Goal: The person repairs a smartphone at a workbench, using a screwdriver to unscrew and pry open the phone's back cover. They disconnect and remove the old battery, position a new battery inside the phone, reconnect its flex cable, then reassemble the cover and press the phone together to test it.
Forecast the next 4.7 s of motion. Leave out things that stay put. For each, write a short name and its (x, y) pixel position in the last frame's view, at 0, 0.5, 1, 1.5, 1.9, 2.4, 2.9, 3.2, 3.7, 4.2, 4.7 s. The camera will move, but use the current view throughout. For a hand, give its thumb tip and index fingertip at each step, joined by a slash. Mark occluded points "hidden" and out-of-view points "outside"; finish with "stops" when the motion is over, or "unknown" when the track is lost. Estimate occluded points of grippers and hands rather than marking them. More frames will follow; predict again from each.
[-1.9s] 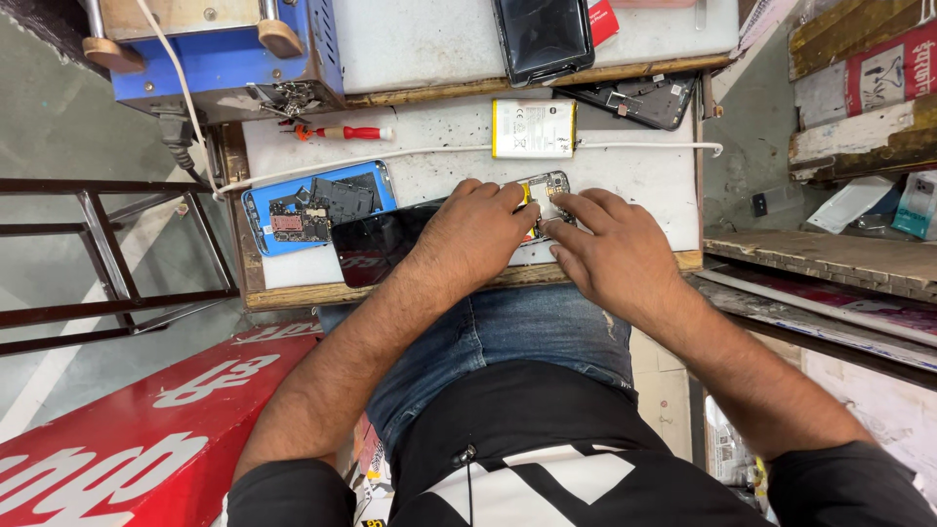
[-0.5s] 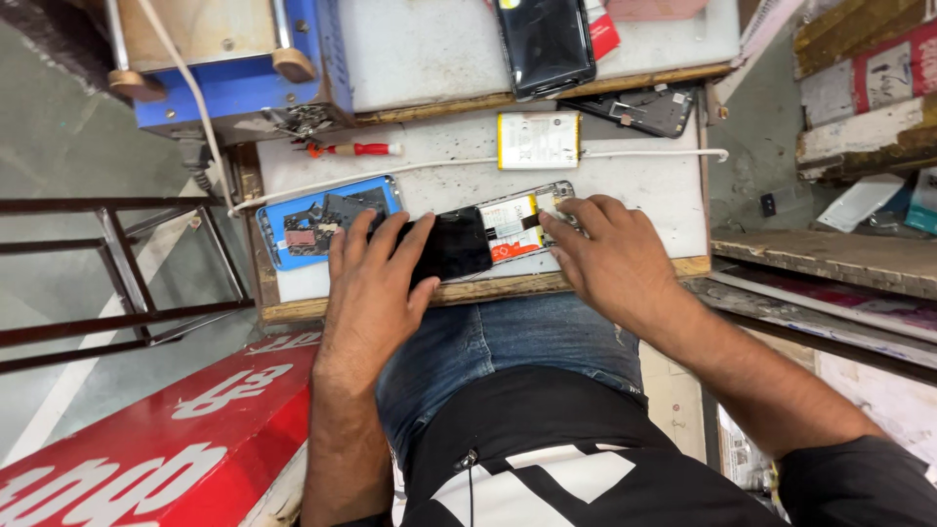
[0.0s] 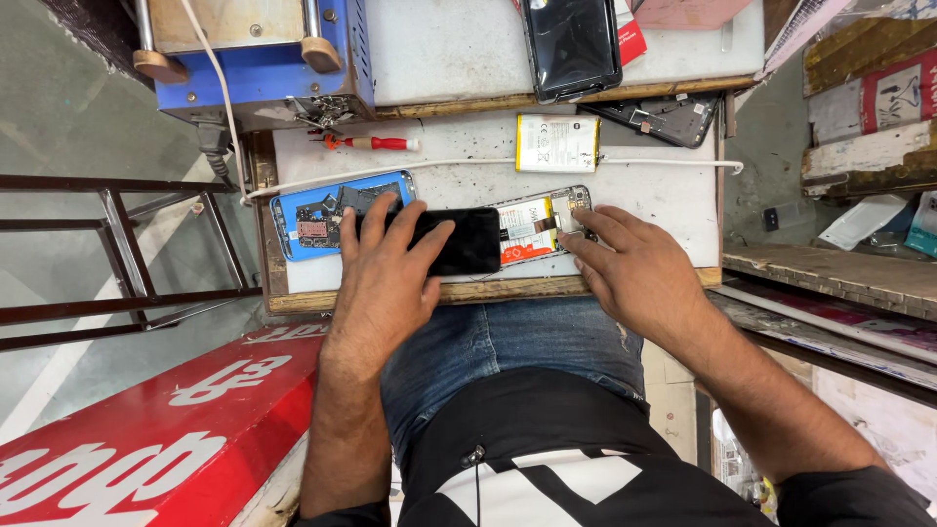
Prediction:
black phone display panel: (445, 243) (444, 223) (430, 222) (430, 222) (430, 222) (430, 222) (430, 222) (430, 222) (464, 227) (464, 233) (467, 235)
white charging cable: (224, 91) (224, 91) (216, 142) (342, 280) (263, 288) (328, 294) (267, 281) (340, 288) (429, 308) stops
left hand: (437, 282)/(448, 224) (409, 211)/(395, 173) (228, 165)/(211, 155) (381, 333)/(381, 320) (291, 302)/(298, 262) (196, 257)/(157, 223) (202, 247)/(167, 218) (267, 234)/(203, 199) (450, 272)/(468, 191) (447, 272)/(470, 210) (451, 273)/(471, 218)
right hand: (584, 267)/(568, 235) (572, 258)/(569, 239) (575, 272)/(568, 241) (503, 342)/(480, 318) (467, 403)/(450, 378) (581, 368)/(552, 363) (814, 301)/(801, 297) (749, 340)/(737, 339) (585, 277)/(575, 258) (522, 242)/(519, 224) (523, 246)/(516, 233)

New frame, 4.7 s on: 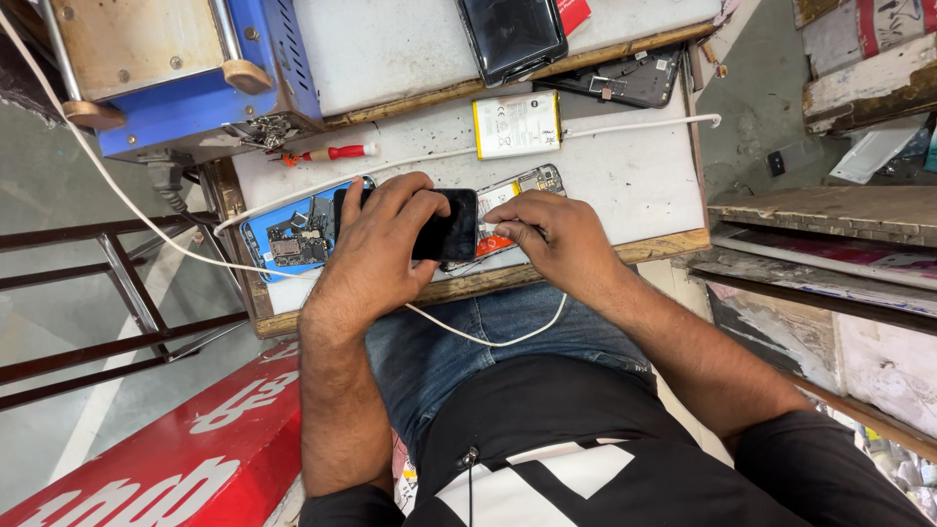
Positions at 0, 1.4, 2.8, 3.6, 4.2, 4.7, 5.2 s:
black phone display panel: (444, 227) (462, 228) (421, 224) stops
white charging cable: (410, 307) (427, 310) (360, 268) stops
left hand: (432, 268)/(442, 209) (451, 266)/(464, 219) (315, 253)/(311, 251) (311, 250)/(305, 249) (312, 249)/(302, 247) (310, 250)/(303, 247) (305, 254)/(296, 250)
right hand: (500, 230)/(491, 218) (512, 219)/(504, 212) (540, 211)/(540, 198) stops

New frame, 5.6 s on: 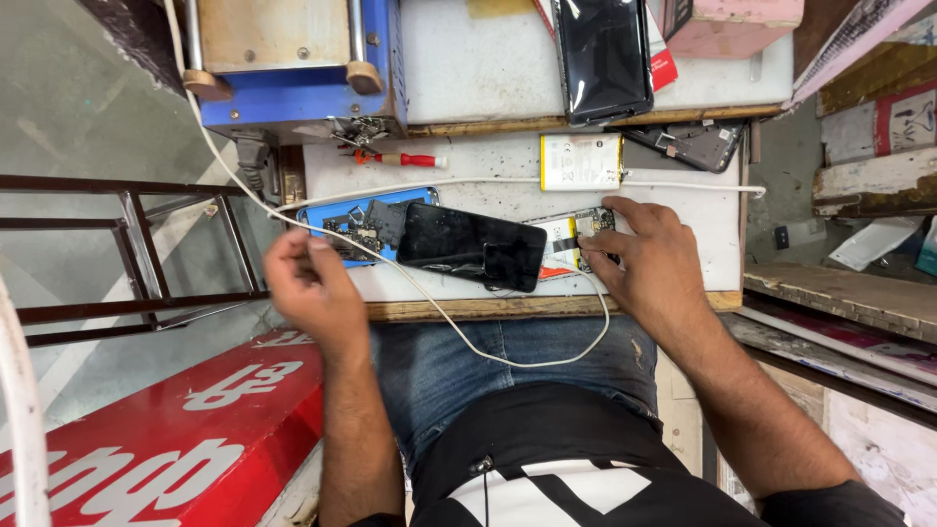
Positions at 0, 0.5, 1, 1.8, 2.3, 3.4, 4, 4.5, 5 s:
white charging cable: (406, 274) (385, 314) (404, 287) stops
left hand: (318, 238)/(303, 230) (304, 242)/(295, 257) (319, 248)/(300, 232) (608, 310)/(580, 241) (582, 301)/(575, 233) (583, 302)/(576, 250) stops
right hand: (589, 255)/(591, 241) (589, 256)/(591, 244) (589, 259)/(592, 246) (607, 247)/(598, 225) (603, 291)/(584, 220) (595, 255)/(563, 211) stops

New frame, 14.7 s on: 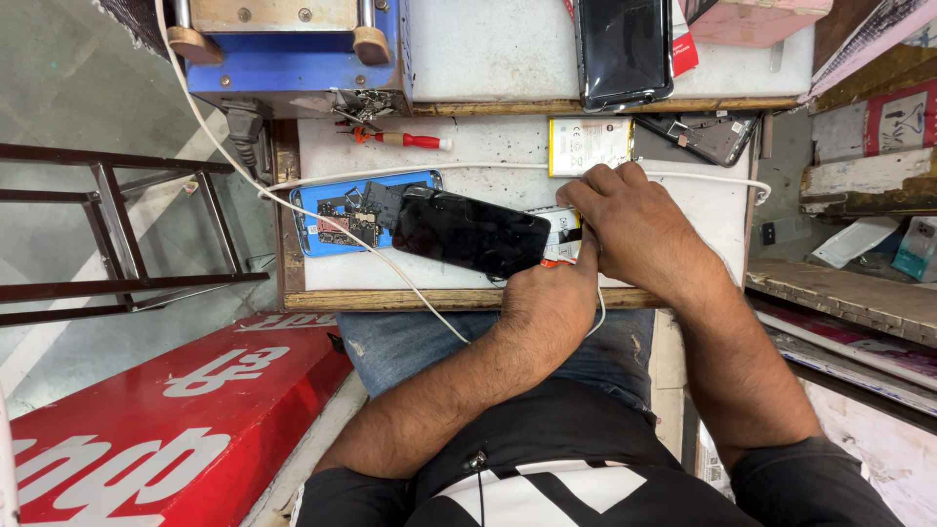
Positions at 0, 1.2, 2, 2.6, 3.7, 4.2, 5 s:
left hand: (575, 289)/(582, 231) (576, 284)/(582, 229) (578, 281)/(585, 237) (577, 284)/(584, 234) (577, 283)/(586, 227) (579, 279)/(582, 241) (536, 203)/(550, 135)
right hand: (583, 248)/(565, 196) (584, 248)/(567, 196) (588, 244)/(568, 195) (588, 245)/(568, 195) (588, 247)/(570, 196) (587, 243)/(569, 200) (533, 279)/(560, 230)

